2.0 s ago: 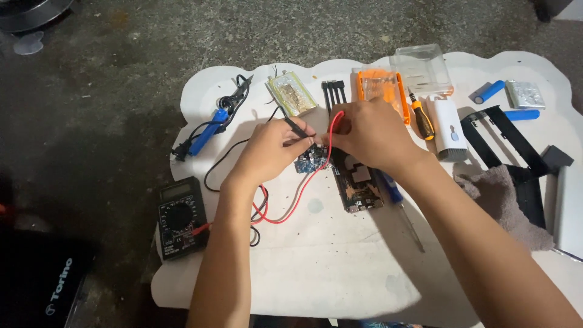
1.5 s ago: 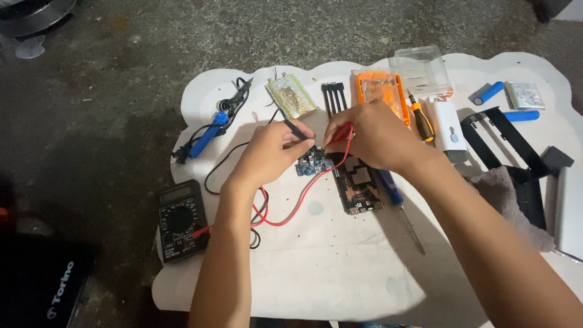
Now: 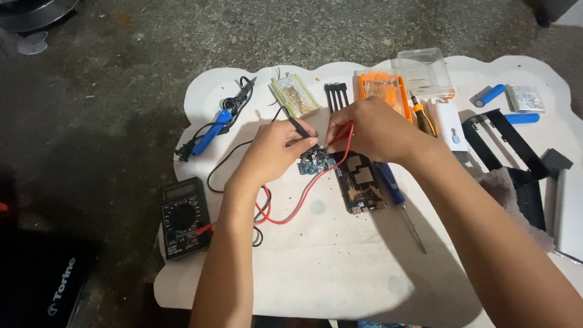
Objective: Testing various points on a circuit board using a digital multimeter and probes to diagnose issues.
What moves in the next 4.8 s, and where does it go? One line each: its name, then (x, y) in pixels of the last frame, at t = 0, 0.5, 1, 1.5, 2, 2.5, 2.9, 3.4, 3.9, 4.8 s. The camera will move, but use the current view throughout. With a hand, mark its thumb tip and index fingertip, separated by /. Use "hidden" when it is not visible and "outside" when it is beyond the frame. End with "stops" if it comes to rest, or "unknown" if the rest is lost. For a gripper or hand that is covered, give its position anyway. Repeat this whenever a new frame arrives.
red multimeter probe: (343, 133) (337, 124) (336, 123) (341, 130) (344, 128) (370, 135) (390, 159) (386, 158) (391, 159) (394, 161)
black multimeter probe: (300, 128) (299, 128) (300, 129) (300, 129) (298, 128) (300, 129) (299, 129) (314, 126) (335, 139) (333, 142)
left hand: (313, 141)/(318, 135) (314, 140)/(317, 135) (320, 142)/(322, 136) (314, 141)/(319, 136) (315, 140)/(315, 132) (315, 141)/(318, 136) (312, 140)/(312, 143) (331, 138)/(330, 140) (351, 148)/(350, 145) (346, 149)/(351, 145)
right hand: (330, 151)/(330, 146) (321, 137)/(346, 141) (323, 131)/(351, 145) (330, 147)/(333, 144) (325, 138)/(339, 141) (337, 135)/(345, 143) (373, 163)/(372, 160) (376, 163)/(369, 153) (377, 160)/(374, 157) (382, 162)/(374, 158)

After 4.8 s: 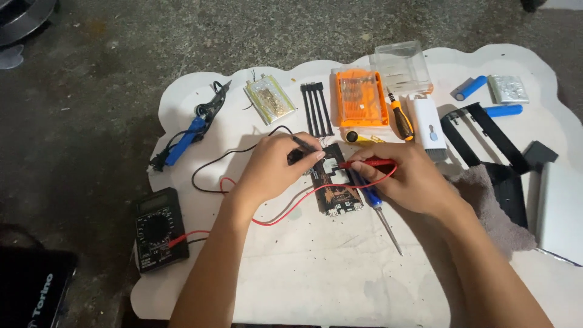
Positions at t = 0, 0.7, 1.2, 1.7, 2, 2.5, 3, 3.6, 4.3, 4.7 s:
red multimeter probe: (366, 163) (370, 174) (369, 166) (375, 157) (373, 158) (365, 161) (362, 166) (358, 166) (354, 169) (353, 169)
black multimeter probe: (305, 146) (308, 156) (302, 151) (297, 136) (288, 132) stops
black circuit board with attached cables: (334, 181) (335, 179) (335, 180) (337, 177) (329, 168) (327, 161) stops
left hand: (318, 152)/(324, 148) (325, 177)/(328, 136) (325, 179)/(315, 134) (324, 162)/(316, 125) (320, 151)/(312, 123) (318, 145)/(309, 118) stops
right hand: (354, 165)/(348, 161) (357, 175)/(357, 170) (354, 166)/(352, 155) (361, 160)/(357, 145) (361, 159)/(355, 146) (352, 160)/(353, 151) (348, 166)/(353, 160) (344, 162)/(350, 160) stops

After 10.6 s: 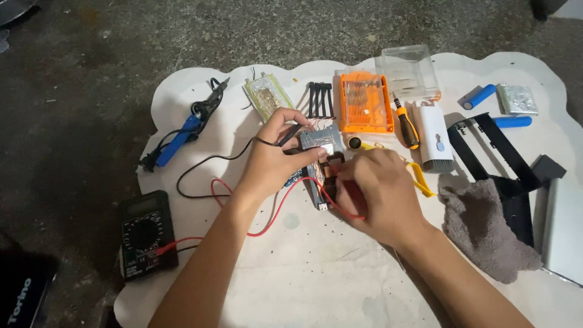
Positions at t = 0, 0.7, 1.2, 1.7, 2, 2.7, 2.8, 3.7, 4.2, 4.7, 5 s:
red multimeter probe: (352, 187) (354, 180) (355, 182) (353, 184) (351, 191) (353, 184) (346, 191) (346, 189) (344, 189) (339, 186) (340, 191)
left hand: (321, 151)/(305, 123) (315, 142)/(305, 124) stops
right hand: (333, 191)/(344, 179) (338, 185)/(349, 172) (344, 179)/(348, 175) (342, 184)/(347, 177) (333, 188)/(342, 181) (344, 179)/(347, 176) (325, 196)/(337, 184) (333, 185)/(340, 182) stops

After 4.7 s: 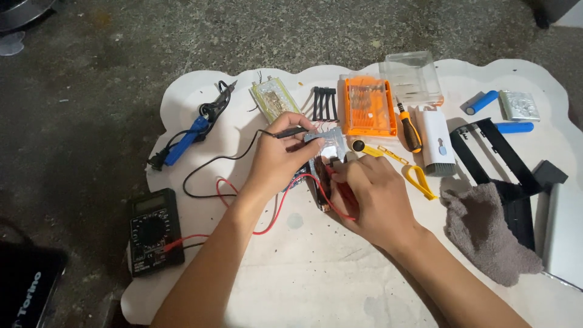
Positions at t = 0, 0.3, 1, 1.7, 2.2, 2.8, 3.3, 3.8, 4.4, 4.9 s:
red multimeter probe: (343, 188) (345, 193) (342, 193) (341, 192) (383, 176) (380, 162) (367, 168) (372, 171) (367, 188) (387, 179)
black multimeter probe: (291, 132) (291, 132) (290, 134) (291, 134) (288, 132) (310, 150) (312, 154) (292, 142) (263, 133) (259, 130)
small blue circuit board: (297, 178) (297, 178) (297, 178) (297, 178) (297, 178) (297, 178) (297, 179) (298, 179) (287, 172) (286, 171)
black circuit board with attached cables: (326, 166) (327, 167) (326, 168) (327, 168) (329, 167) (345, 188) (344, 192) stops
left hand: (321, 142)/(314, 129) (320, 142)/(313, 128) (320, 142)/(314, 129) (318, 143)/(312, 129) (317, 140)/(310, 128) (326, 164)/(324, 141) (321, 177)/(322, 144) (301, 148)/(306, 136) (282, 151)/(276, 131) (283, 146)/(268, 131)
right hand: (334, 190)/(341, 179) (338, 190)/(342, 183) (330, 195)/(335, 183) (329, 187)/(337, 177) (366, 167)/(367, 158) (371, 163)/(365, 164) (350, 174)/(354, 168) (356, 184)/(360, 174) (350, 199)/(354, 186) (391, 183)/(378, 181)

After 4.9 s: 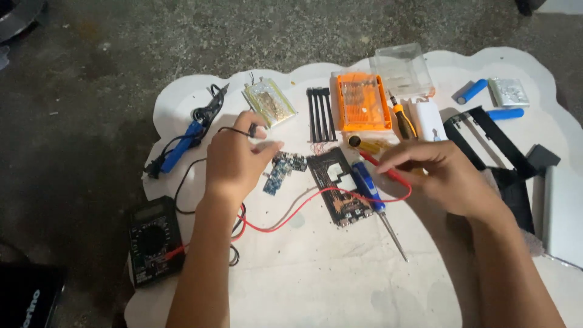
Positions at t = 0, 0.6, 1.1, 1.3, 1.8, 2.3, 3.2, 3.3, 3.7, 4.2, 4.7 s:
red multimeter probe: (385, 169) (392, 184) (399, 187) (399, 187) (399, 187) (399, 187) (399, 187) (399, 187) (399, 187) hidden hidden
black multimeter probe: (253, 130) (260, 132) (277, 128) (290, 132) (306, 139) (314, 139) (290, 125) (285, 124) (289, 123) (294, 123) (294, 125)
small blue circuit board: (283, 169) (285, 170) (298, 161) (310, 172) (337, 171) (324, 136) hidden hidden hidden hidden hidden
black circuit board with attached cables: (340, 187) (340, 187) (340, 187) (340, 187) (340, 187) (340, 187) (341, 195) (341, 196) (337, 198) (340, 199) (343, 199)
left hand: (279, 145)/(263, 131) (272, 154)/(272, 128) (303, 146)/(298, 117) (324, 155)/(314, 121) (341, 160)/(332, 124) (323, 151)/(330, 120) (325, 144)/(305, 107) (323, 143)/(295, 105) (323, 147)/(296, 105) (327, 144)/(299, 101) (330, 143)/(302, 101)
right hand: (388, 175)/(376, 173) (399, 195)/(385, 192) (387, 167)/(378, 162) (354, 159)/(350, 146) (351, 160)/(350, 153) (395, 140)/(393, 132) (378, 140)/(380, 128) (377, 144)/(378, 129) (370, 148)/(368, 137) (352, 162)/(345, 152) (345, 164)/(343, 156)

